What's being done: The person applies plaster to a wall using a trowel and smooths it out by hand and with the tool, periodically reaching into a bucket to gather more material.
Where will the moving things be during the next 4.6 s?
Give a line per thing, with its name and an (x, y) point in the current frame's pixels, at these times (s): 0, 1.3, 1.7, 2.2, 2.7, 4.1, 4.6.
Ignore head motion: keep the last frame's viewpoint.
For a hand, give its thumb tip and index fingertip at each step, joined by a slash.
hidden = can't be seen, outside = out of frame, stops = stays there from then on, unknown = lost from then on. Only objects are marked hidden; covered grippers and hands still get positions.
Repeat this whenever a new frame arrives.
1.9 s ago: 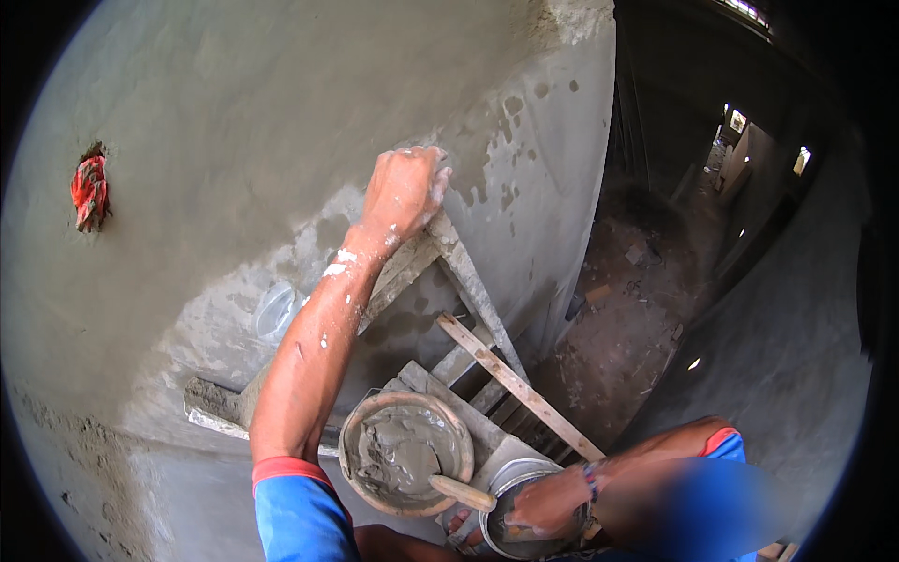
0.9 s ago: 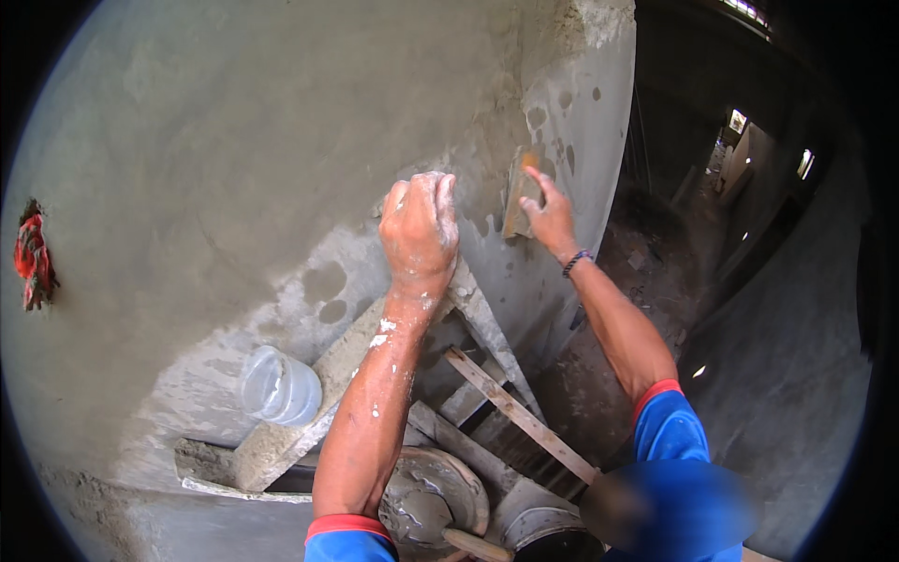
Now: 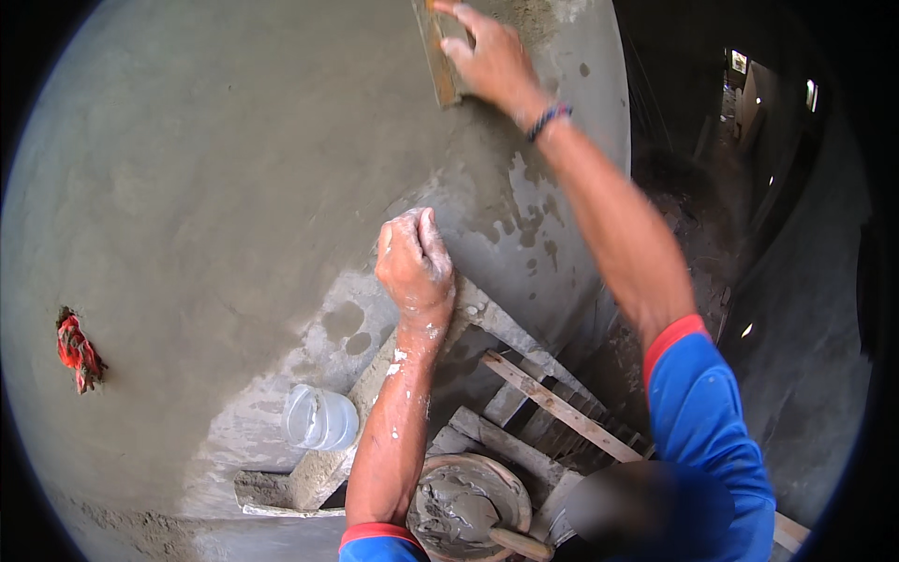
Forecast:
wooden plastering float: (444, 49) (417, 154) (398, 44) (537, 144) (502, 97) (497, 180) (496, 188)
right hand: (457, 51)/(452, 16) (434, 181)/(405, 145) (404, 52)/(380, 10) (529, 136)/(535, 107) (494, 95)/(489, 59) (496, 175)/(497, 145) (492, 183)/(493, 152)

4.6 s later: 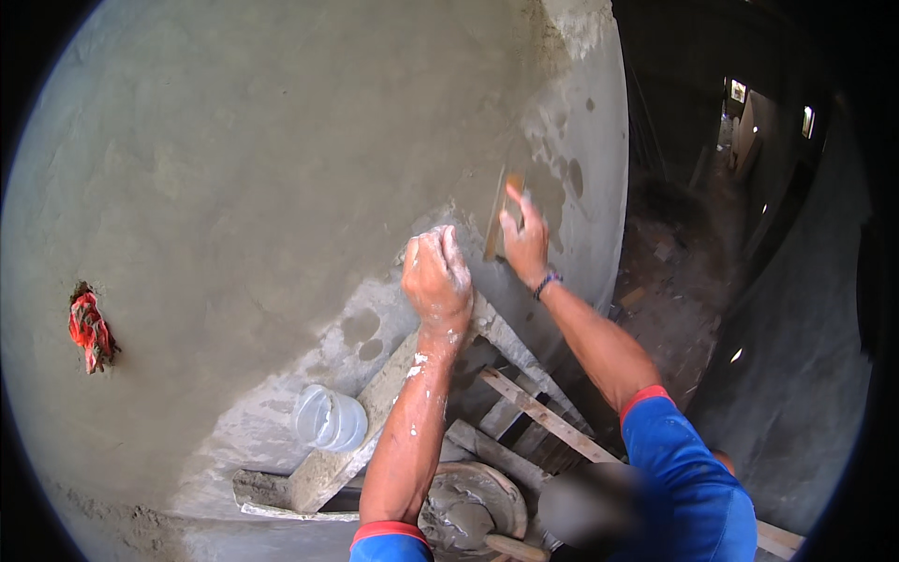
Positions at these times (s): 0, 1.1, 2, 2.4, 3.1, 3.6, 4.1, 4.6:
wooden plastering float: (503, 214) (465, 114) (477, 220) (554, 156) (342, 137) (313, 108) (218, 184) (288, 64)
left hand: (449, 231)/(445, 234) (438, 239)/(434, 243) (446, 235)/(443, 236) (446, 232)/(443, 235) (460, 230)/(453, 238) (464, 229)/(457, 238) (462, 231)/(454, 239) (466, 222)/(459, 233)
right hand: (500, 209)/(502, 180) (474, 118)/(473, 79) (481, 236)/(478, 201) (559, 150)/(541, 130) (354, 137)/(324, 99) (332, 104)/(291, 75) (258, 178)/(206, 172) (282, 56)/(250, 31)

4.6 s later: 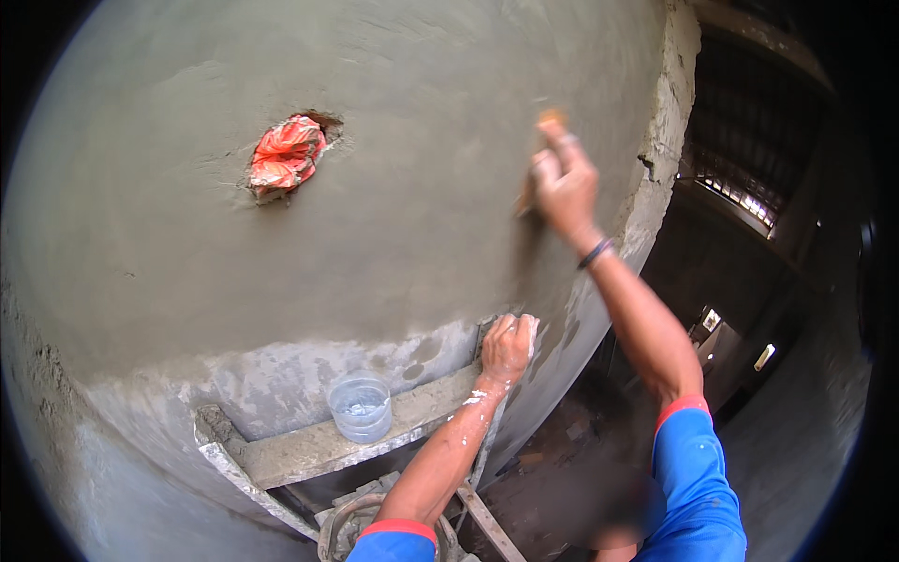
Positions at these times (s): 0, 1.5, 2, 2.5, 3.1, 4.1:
wooden plastering float: (542, 162) (459, 121) (482, 189) (597, 196) (603, 246) (608, 209)
right hand: (542, 154)/(544, 121) (474, 127)/(461, 90) (493, 192)/(480, 154) (602, 184)/(611, 162) (606, 237)/(615, 223) (613, 199)/(621, 181)

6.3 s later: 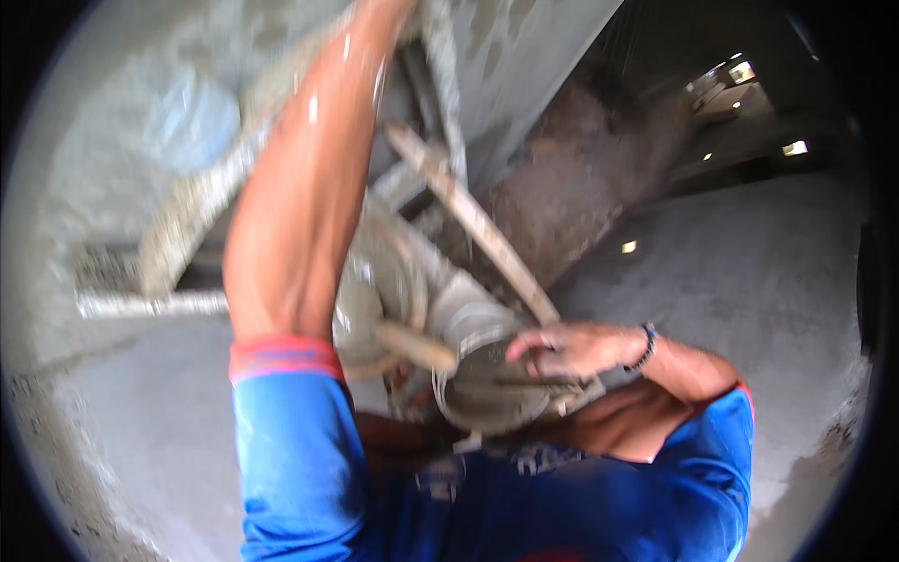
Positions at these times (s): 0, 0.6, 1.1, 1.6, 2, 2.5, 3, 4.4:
wooden plastering float: (545, 379) outside outside outside outside outside hidden outside
right hand: (532, 369)/(512, 358) outside outside outside outside unknown

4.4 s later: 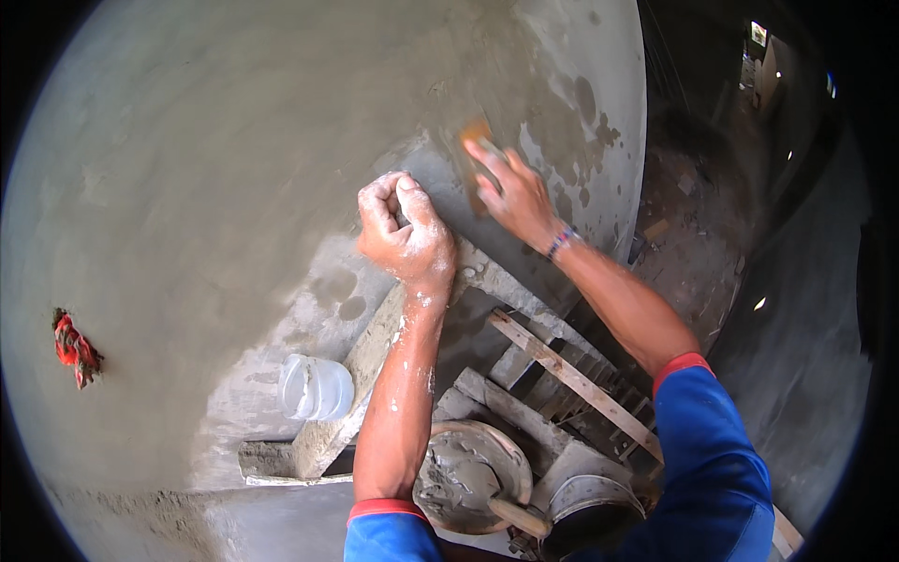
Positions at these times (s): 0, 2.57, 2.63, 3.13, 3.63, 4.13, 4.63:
wooden plastering float: (480, 166) (467, 482) (468, 483) (471, 498) (504, 472) (598, 244) (484, 64)
right hand: (486, 180)/(473, 142) (457, 480)/(459, 467) (457, 481)/(459, 469) (464, 485)/(466, 491) (496, 447)/(482, 456) (618, 253)/(586, 226) (505, 79)/(505, 48)

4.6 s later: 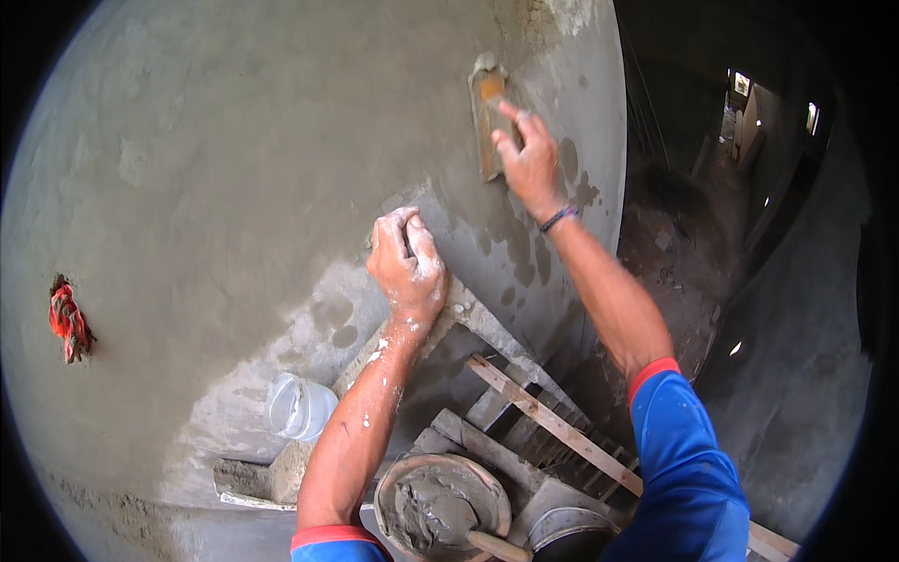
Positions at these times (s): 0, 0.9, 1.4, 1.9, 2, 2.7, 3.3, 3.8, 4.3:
wooden plastering float: (490, 121) (432, 167) (519, 82) (558, 58) (542, 66) (504, 151) (320, 65) (512, 132) (359, 151)
left hand: (408, 219)/(409, 213) (409, 221)/(411, 216) (410, 219)/(412, 215) (406, 222)/(407, 218) (406, 224)/(406, 220) (408, 224)/(410, 217) (409, 238)/(375, 231) (408, 238)/(378, 228) (416, 229)/(380, 235)
right hand: (506, 136)/(510, 107) (455, 181)/(456, 138) (519, 78)/(538, 57) (555, 60)/(563, 46) (543, 68)/(551, 51) (525, 149)/(514, 137) (336, 35)/(362, 32) (513, 131)/(519, 112) (362, 137)/(390, 117)

